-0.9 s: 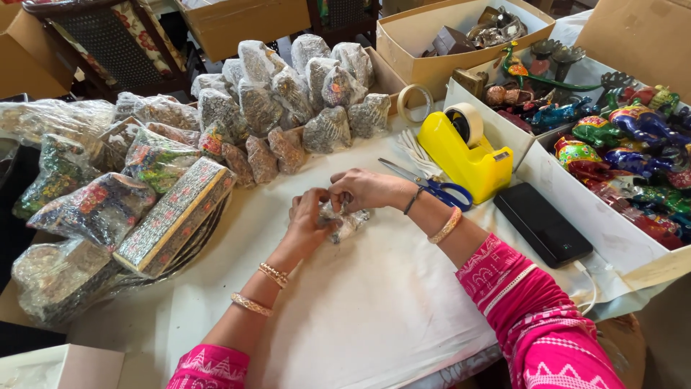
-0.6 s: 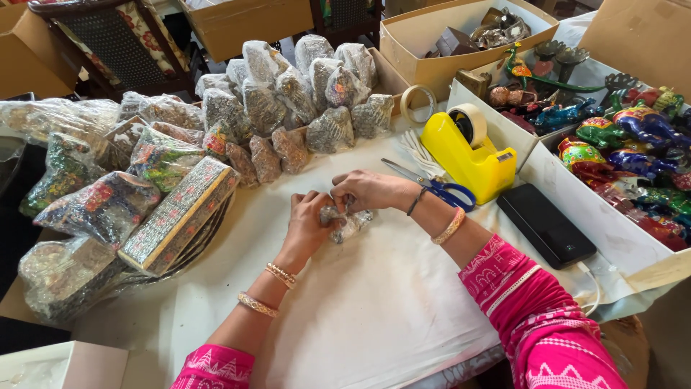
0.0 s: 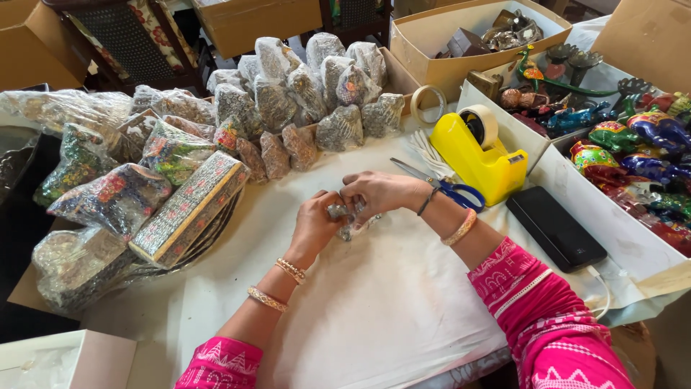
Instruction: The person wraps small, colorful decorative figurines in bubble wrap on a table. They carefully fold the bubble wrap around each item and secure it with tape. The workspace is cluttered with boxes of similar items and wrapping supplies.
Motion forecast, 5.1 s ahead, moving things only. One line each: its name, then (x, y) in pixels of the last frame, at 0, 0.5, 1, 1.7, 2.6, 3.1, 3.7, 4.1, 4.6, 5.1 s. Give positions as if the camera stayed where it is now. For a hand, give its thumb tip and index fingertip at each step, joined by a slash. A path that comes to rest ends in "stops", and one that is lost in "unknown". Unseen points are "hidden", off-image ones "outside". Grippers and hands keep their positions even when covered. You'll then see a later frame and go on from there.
small bubble-wrapped figurine: (350, 219) (353, 219) (353, 220) (356, 218) (343, 205) stops
left hand: (345, 220)/(341, 205) (360, 226)/(346, 207) (358, 226)/(346, 207) (356, 224)/(348, 209) (339, 212)/(330, 198) (337, 210)/(329, 200) (336, 211)/(326, 201) (339, 219)/(331, 206) (337, 214)/(330, 189) (335, 216)/(336, 196)
right hand: (355, 230)/(354, 208) (360, 220)/(357, 207) (360, 220)/(359, 210) (353, 206)/(349, 198) (342, 200)/(342, 186) (349, 217)/(339, 196) (347, 212)/(343, 202) (343, 207)/(342, 202) (344, 205)/(339, 192) (345, 200)/(345, 187)

